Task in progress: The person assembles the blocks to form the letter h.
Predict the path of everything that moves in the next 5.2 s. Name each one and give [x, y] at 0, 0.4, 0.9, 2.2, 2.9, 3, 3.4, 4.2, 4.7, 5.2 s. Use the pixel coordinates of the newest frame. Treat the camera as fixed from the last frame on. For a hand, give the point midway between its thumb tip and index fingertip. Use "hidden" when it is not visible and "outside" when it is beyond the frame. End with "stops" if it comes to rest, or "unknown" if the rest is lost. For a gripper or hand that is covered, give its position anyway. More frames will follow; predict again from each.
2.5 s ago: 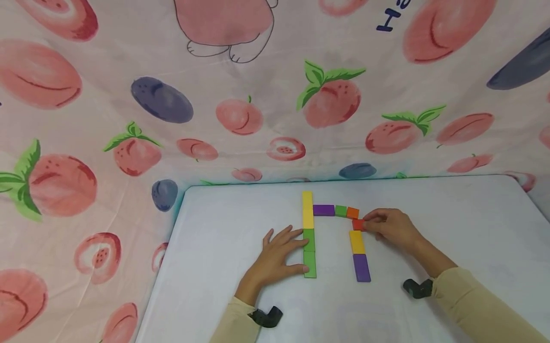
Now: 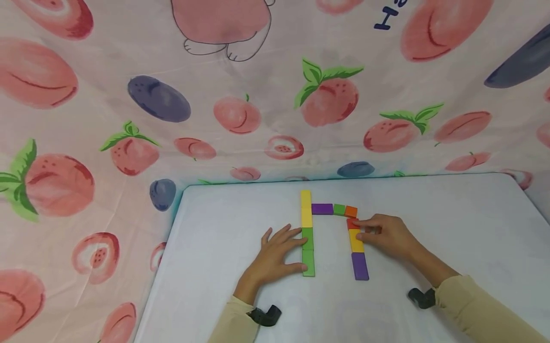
right hand: [356, 230] [358, 230] [360, 231] [363, 233] [359, 242] [360, 243] [363, 244] [364, 241] stops

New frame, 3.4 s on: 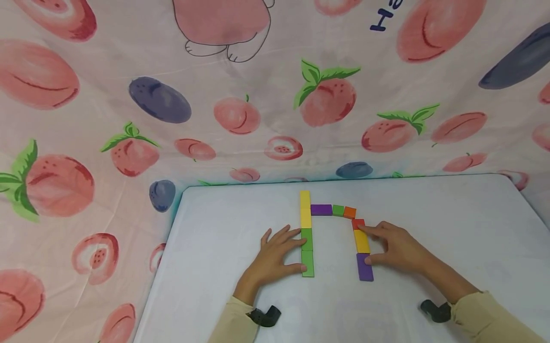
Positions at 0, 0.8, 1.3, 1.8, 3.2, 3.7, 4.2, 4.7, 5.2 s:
right hand: [362, 244] [363, 241] [362, 241] [362, 239] [356, 213] [355, 212] [361, 215] [360, 222] [363, 225]

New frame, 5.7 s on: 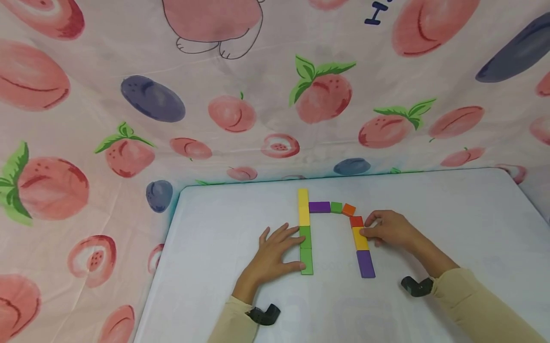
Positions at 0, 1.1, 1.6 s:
right hand: [363, 231] [369, 253] [369, 254]

